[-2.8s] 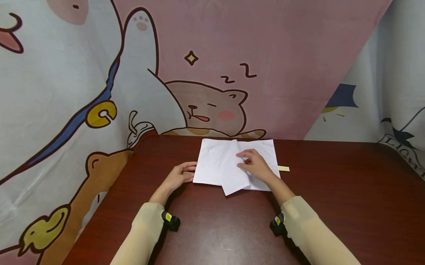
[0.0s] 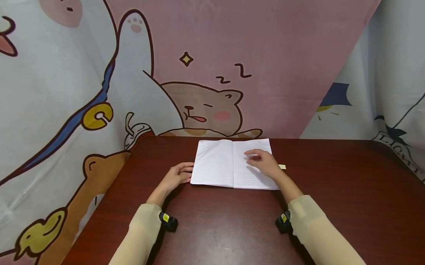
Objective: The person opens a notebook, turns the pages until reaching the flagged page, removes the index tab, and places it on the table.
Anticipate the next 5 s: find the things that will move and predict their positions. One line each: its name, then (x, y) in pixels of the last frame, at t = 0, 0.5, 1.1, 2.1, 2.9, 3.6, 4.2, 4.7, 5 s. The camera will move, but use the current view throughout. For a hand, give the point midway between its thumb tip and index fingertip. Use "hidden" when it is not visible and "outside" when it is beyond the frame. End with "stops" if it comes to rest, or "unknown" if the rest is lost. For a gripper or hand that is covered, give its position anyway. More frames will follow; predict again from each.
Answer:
right hand: (251, 158) (257, 155) (266, 151) (274, 151) (274, 153) (276, 156) stops

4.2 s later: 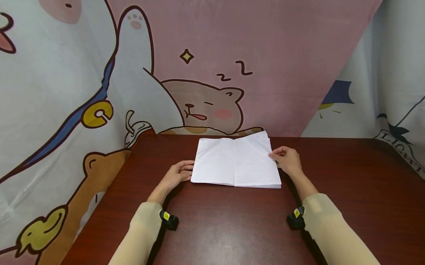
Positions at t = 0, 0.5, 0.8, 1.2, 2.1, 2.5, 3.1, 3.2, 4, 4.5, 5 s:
right hand: (277, 155) (278, 154) (278, 154) (275, 153) (266, 155) (265, 155) (264, 156) (263, 157) (258, 159) (254, 160) (252, 160)

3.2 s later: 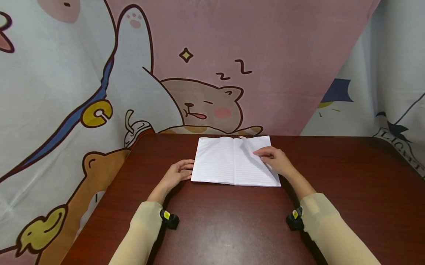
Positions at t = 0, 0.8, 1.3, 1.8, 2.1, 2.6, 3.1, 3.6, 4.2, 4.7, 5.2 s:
right hand: (263, 155) (257, 158) (254, 158) (252, 158) (251, 158) (249, 158) (245, 159) (241, 160) (237, 162) (236, 164) (235, 165)

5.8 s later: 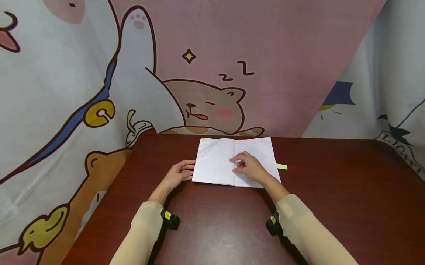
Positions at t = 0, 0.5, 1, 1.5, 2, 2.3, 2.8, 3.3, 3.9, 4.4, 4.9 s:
right hand: (237, 166) (239, 164) (243, 160) (249, 156) (257, 152) (262, 150) (268, 148) (271, 147) (274, 148) (277, 147) (278, 151)

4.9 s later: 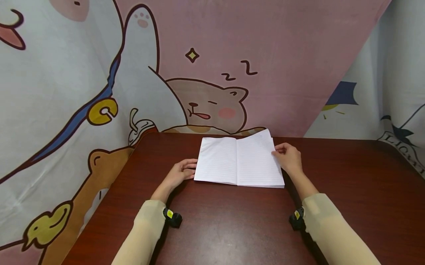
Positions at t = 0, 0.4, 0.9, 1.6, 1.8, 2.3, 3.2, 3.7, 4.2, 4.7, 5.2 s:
right hand: (280, 151) (280, 150) (275, 148) (266, 152) (266, 153) (264, 155) (255, 158) (249, 159) (243, 161) (240, 165) (238, 169)

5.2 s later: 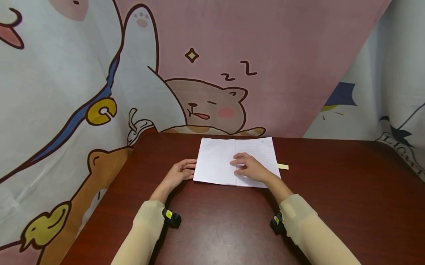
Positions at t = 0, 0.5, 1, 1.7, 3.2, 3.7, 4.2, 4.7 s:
right hand: (237, 169) (240, 165) (254, 159) (276, 151) (279, 153) (278, 151) (271, 150) (267, 153)

